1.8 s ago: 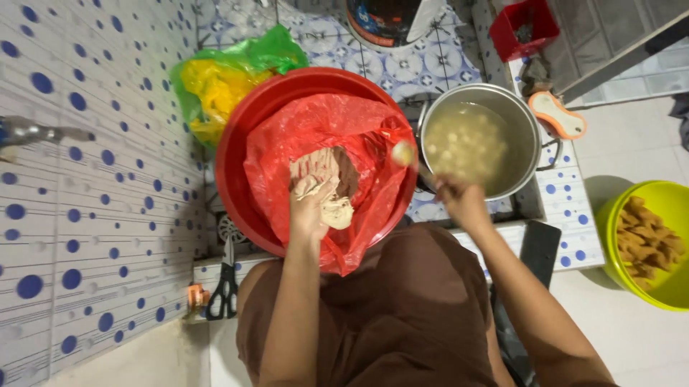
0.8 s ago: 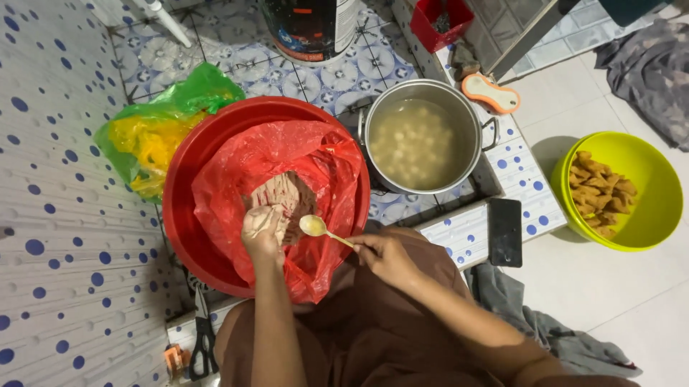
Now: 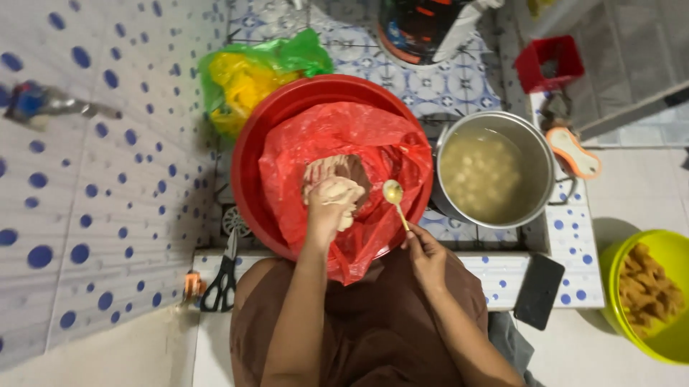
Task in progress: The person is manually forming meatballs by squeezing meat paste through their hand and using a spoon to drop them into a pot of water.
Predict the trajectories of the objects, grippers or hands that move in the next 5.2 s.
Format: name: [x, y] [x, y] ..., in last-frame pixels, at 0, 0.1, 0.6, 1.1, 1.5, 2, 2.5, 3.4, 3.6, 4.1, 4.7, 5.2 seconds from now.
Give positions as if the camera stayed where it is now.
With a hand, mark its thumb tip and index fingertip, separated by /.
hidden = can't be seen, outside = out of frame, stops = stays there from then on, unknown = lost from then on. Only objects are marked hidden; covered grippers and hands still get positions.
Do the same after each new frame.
small metal spoon: [399, 210] [402, 208] [398, 206] [399, 206] [398, 205] [398, 206] [400, 205] [378, 190] [368, 193] [361, 204] [465, 183] [466, 184]
handful of beige meat paste: [339, 197] [339, 198] [342, 198] [342, 202] [344, 197] [343, 200] [345, 203] [352, 200] [351, 206] [341, 199] stops
small pale meatball: hidden hidden hidden hidden hidden hidden hidden [347, 193] [344, 192] [343, 194] [454, 167] hidden
left hand: [359, 186]/[349, 178] [359, 188]/[347, 191] [365, 190]/[355, 182] [363, 195]/[349, 197] [370, 196]/[355, 179] [347, 184]/[353, 189] [366, 202]/[354, 193] [376, 201]/[361, 188] [374, 202]/[363, 191] [356, 202]/[350, 193] [347, 190]/[342, 198] [346, 189]/[341, 200]
right hand: [410, 235]/[405, 224] [412, 235]/[407, 223] [410, 232]/[405, 222] [410, 232]/[407, 221] [410, 232]/[406, 222] [409, 232]/[406, 222] [410, 231]/[407, 220] [408, 215]/[395, 205] [400, 213]/[384, 206] [388, 229]/[374, 221] [478, 203]/[473, 198] [478, 197]/[471, 192]

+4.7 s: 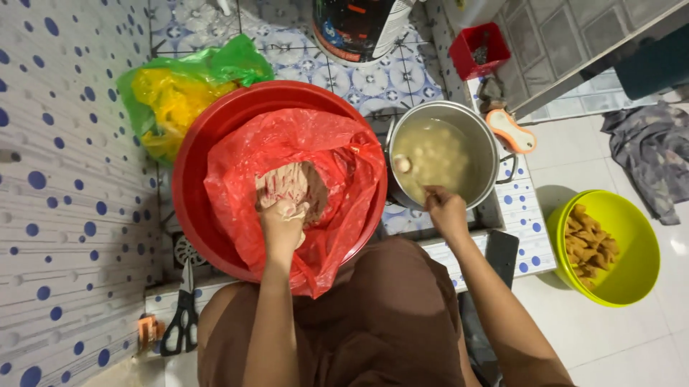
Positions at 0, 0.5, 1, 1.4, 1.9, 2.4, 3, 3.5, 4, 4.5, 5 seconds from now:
small metal spoon: [415, 178] [417, 178] [428, 165] [351, 224] [349, 230] [350, 233] [347, 214] stops
handful of beige meat paste: [291, 213] [289, 214] [289, 212] [298, 219] [319, 211] [273, 212] [287, 215] [290, 215] [301, 215] stops
left hand: [299, 202]/[295, 211] [298, 201]/[294, 214] [301, 199]/[293, 211] [304, 190]/[288, 202] [346, 208]/[341, 201] [300, 201]/[280, 203] [290, 200]/[286, 200] [312, 204]/[300, 209] [327, 209]/[312, 195] [315, 209]/[312, 205] [318, 210]/[309, 207]
right hand: [429, 198]/[424, 192] [430, 190]/[423, 185] [442, 182]/[437, 175] [380, 238]/[370, 238] [372, 241]/[361, 238] [371, 254]/[362, 246] [364, 236]/[358, 227] stops

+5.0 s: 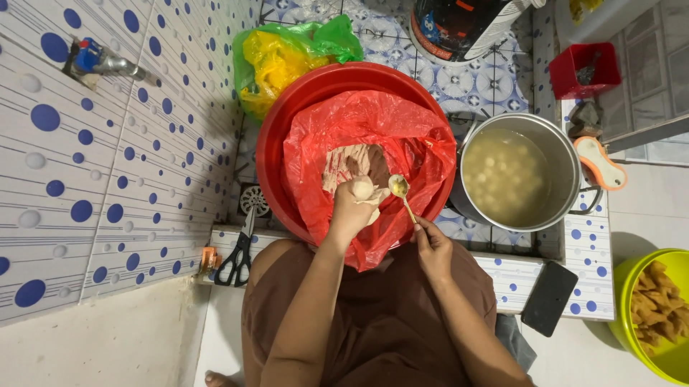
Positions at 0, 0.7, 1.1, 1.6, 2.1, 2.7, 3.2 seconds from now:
small metal spoon: [406, 202] [407, 203] [420, 197] [397, 187] [388, 202] [453, 190] [493, 173]
small pale meatball: hidden hidden hidden [370, 192] [366, 191] [443, 174] [484, 162]
left hand: [384, 191]/[376, 186] [387, 201]/[379, 186] [379, 187]/[383, 186] [393, 204]/[381, 189] [381, 200]/[377, 192] [375, 193]/[368, 195] [376, 195]/[371, 193]
right hand: [418, 228]/[413, 217] [417, 228]/[413, 218] [434, 225]/[431, 213] [431, 214]/[418, 205] [416, 229]/[403, 217] [472, 215]/[465, 223] [503, 191]/[498, 185]

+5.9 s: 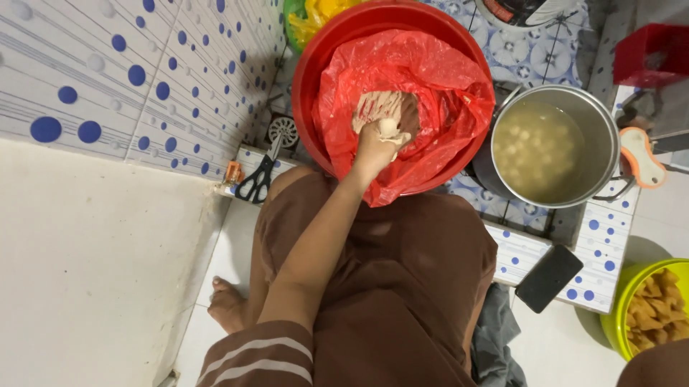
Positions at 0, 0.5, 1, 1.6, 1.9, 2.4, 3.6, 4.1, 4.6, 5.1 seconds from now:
small metal spoon: hidden hidden hidden [458, 141] [443, 128] [425, 130] [487, 156] [548, 170] [538, 156] [417, 173]
handful of beige meat paste: [390, 132] [391, 131] [392, 137] [391, 135] [386, 137] [392, 148] [381, 144] [379, 141] [385, 141] [385, 152]
small pale meatball: hidden hidden hidden [389, 130] [390, 133] [391, 139] [477, 137] [542, 155] hidden hidden
left hand: [410, 140]/[398, 133] [418, 134]/[404, 122] [411, 124]/[411, 128] [414, 142]/[403, 137] [406, 132]/[404, 131] [415, 151]/[404, 140] [393, 144]/[388, 147] [395, 144]/[388, 148] [405, 141]/[395, 143] [390, 136]/[382, 131]

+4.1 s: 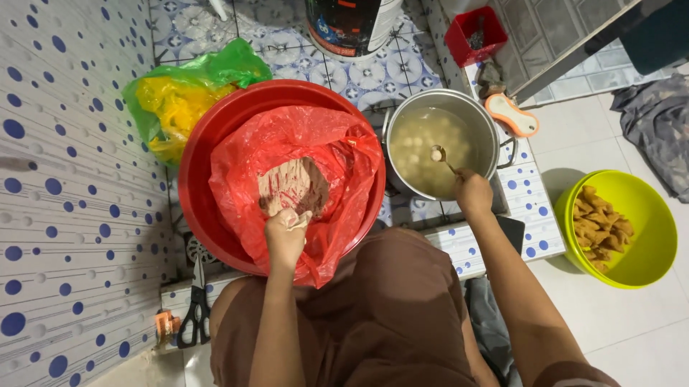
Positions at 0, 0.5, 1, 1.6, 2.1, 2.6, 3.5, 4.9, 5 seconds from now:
small metal spoon: [448, 164] [431, 163] [337, 238] [324, 250] [317, 233] [312, 241] [361, 206] stops
left hand: [307, 214]/[303, 221] [313, 210]/[305, 217] [297, 213]/[288, 211] [287, 203]/[282, 212] [259, 205]/[282, 208] [271, 208]/[289, 208] [309, 210]/[295, 205] [307, 209]/[309, 217] [319, 215]/[308, 209]
right hand: [463, 179]/[457, 174] [448, 183]/[444, 176] [361, 253]/[354, 247] [347, 270]/[337, 261] [354, 262]/[338, 251] [348, 256]/[333, 246] [378, 229]/[373, 217] stops

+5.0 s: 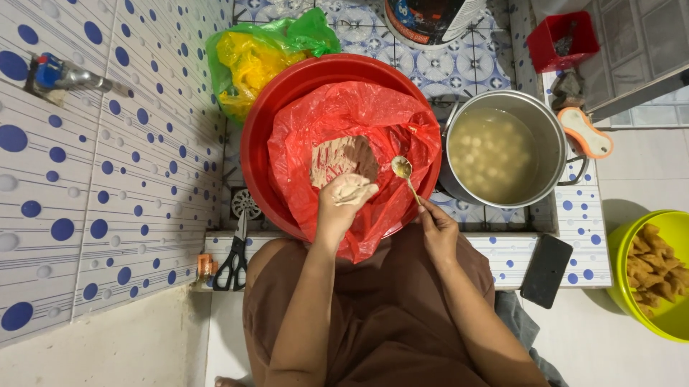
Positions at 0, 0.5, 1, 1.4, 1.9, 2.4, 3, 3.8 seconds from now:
small metal spoon: [410, 184] [411, 184] [410, 184] [411, 183] [385, 184] [375, 196] [422, 178] [500, 124]
handful of beige meat paste: [351, 190] [352, 192] [356, 194] [352, 195] [359, 198] [351, 198] [341, 195] [336, 197]
small pale meatball: hidden hidden hidden hidden [355, 192] [351, 189] [405, 161] hidden
left hand: [372, 187]/[362, 180] [381, 193]/[364, 192] [381, 197]/[371, 185] [371, 187]/[364, 192] [383, 199]/[367, 189] [373, 200]/[366, 190] [355, 193]/[350, 197] [349, 193]/[343, 195]
right hand: [420, 210]/[418, 198] [421, 209]/[419, 197] [419, 209]/[417, 198] [424, 209]/[421, 197] [417, 210]/[405, 201] [403, 219]/[394, 210] [444, 200]/[435, 202] [504, 144]/[502, 138]

